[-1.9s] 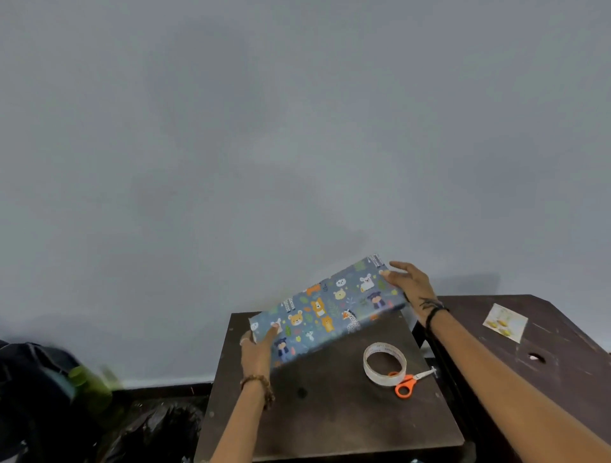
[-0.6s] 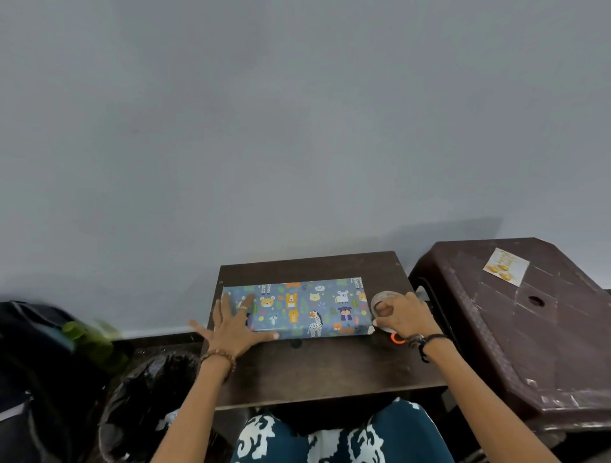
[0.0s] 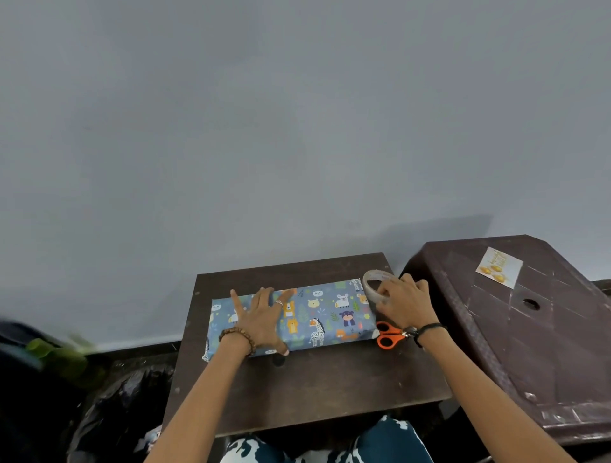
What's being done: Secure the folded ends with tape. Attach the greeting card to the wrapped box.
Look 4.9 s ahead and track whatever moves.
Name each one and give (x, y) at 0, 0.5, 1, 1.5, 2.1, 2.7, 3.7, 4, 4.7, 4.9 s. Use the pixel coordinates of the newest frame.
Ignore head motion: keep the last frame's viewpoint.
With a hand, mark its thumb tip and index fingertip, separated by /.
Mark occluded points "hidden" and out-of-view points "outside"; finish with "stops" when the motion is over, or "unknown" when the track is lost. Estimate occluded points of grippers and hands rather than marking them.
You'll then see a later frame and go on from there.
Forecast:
white and gold birthday card: (499, 267) (499, 267) (499, 267) (499, 267) (482, 270) (374, 297) (296, 283) (296, 295) (296, 315) (289, 316)
left hand: (288, 348)/(290, 286) (306, 338)/(292, 294) (375, 305)/(382, 305) (494, 283)/(483, 264) (477, 279)/(463, 268) (367, 305)/(343, 294) (273, 290)/(279, 290) (283, 312)/(271, 270) (295, 330)/(275, 280) (356, 293)/(356, 274)
right hand: (379, 294)/(378, 290) (366, 290)/(363, 274) (387, 300)/(375, 292) (530, 285)/(525, 278) (495, 269)/(512, 270) (393, 286)/(403, 270) (297, 309)/(299, 274) (309, 313)/(302, 266) (337, 301)/(331, 272) (393, 287)/(377, 272)

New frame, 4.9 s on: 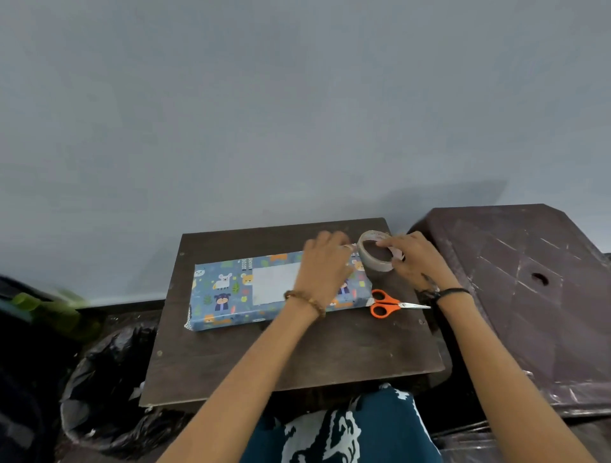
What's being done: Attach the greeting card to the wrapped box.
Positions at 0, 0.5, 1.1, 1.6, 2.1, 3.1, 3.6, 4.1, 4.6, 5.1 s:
left hand: (352, 261)/(354, 241) (377, 260)/(372, 257) (372, 267)/(388, 240) (272, 262)/(276, 256) (250, 281)/(265, 270) (263, 312)/(272, 293) (261, 315)/(273, 287) (260, 319)/(275, 287) (257, 304)/(268, 282) (249, 275)/(244, 263)
right hand: (393, 256)/(377, 239) (402, 257)/(398, 251) (405, 250)/(403, 251) (311, 260)/(315, 267) (278, 274)/(285, 284) (286, 268)/(296, 269) (297, 272)/(295, 285) (288, 273)/(294, 272) (282, 275)/(286, 256) (276, 297)/(284, 265)

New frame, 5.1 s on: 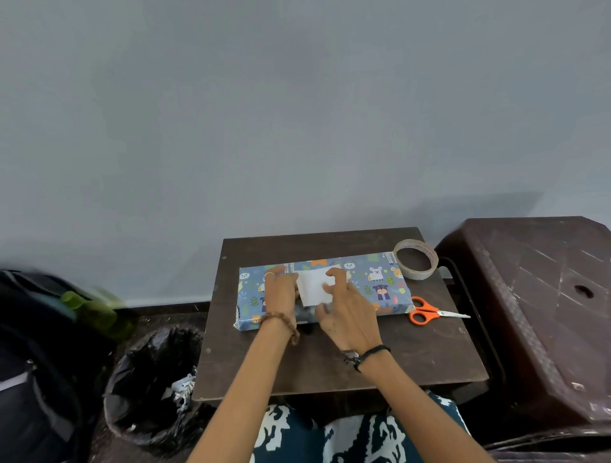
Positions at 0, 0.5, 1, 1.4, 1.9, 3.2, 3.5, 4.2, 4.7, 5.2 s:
white and gold birthday card: (317, 285) (348, 257) (343, 265) (332, 270) (326, 278) (330, 280) (324, 282) stops
orange-handled scissors: (432, 312) (432, 312) (432, 312) (432, 312) (432, 312) (432, 312) (432, 312) (432, 312) (441, 309) (542, 277)
left hand: (293, 278)/(288, 267) (318, 266)/(311, 262) (336, 270)/(337, 267) (328, 271)/(327, 273) (322, 273)/(309, 281) (319, 278)/(307, 265) (313, 282)/(312, 266) (370, 284)/(371, 275) (439, 302)/(431, 293) (542, 280)/(538, 282)
right hand: (320, 300)/(328, 269) (353, 257)/(375, 249) (344, 270)/(361, 262) (338, 271)/(357, 256) (333, 276)/(357, 257) (335, 277)/(359, 250) (350, 275)/(355, 249) (410, 290)/(402, 277) (461, 306)/(463, 303) (545, 281)/(541, 282)

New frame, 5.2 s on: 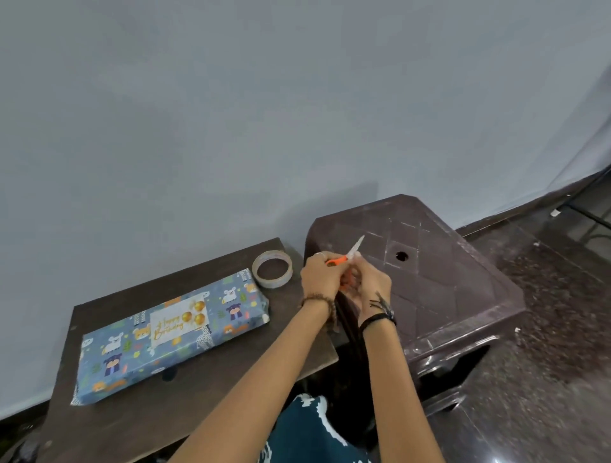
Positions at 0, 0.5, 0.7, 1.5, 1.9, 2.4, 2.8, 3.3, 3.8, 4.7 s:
blue patterned wrapped box: (170, 335) (170, 335) (170, 335) (170, 335) (170, 335) (170, 335) (170, 335) (173, 329) (170, 331) (194, 303)
roll of clear tape: (272, 268) (272, 268) (272, 268) (276, 262) (343, 226) (355, 238) stops
white and gold birthday card: (180, 320) (180, 320) (180, 320) (180, 320) (180, 320) (180, 320) (180, 320) (182, 318) (180, 319) (203, 289)
orange-handled scissors: (343, 258) (374, 263) (371, 267) (365, 271) stops
left hand: (349, 259)/(349, 262) (372, 264)/(369, 262) (369, 267)/(366, 266) (255, 253)/(255, 268) (332, 231)/(323, 220) (331, 249)/(329, 237) (232, 308)/(221, 280) (111, 365)/(86, 351) (110, 365)/(82, 354) (118, 339)/(114, 324)
right hand: (351, 259)/(346, 262) (381, 265)/(379, 255) (382, 268)/(379, 259) (292, 259)/(296, 263) (360, 224)/(365, 229) (368, 231)/(382, 233) (248, 290)/(254, 275) (242, 303)/(258, 284) (234, 315)/(260, 290) (272, 290)/(284, 275)

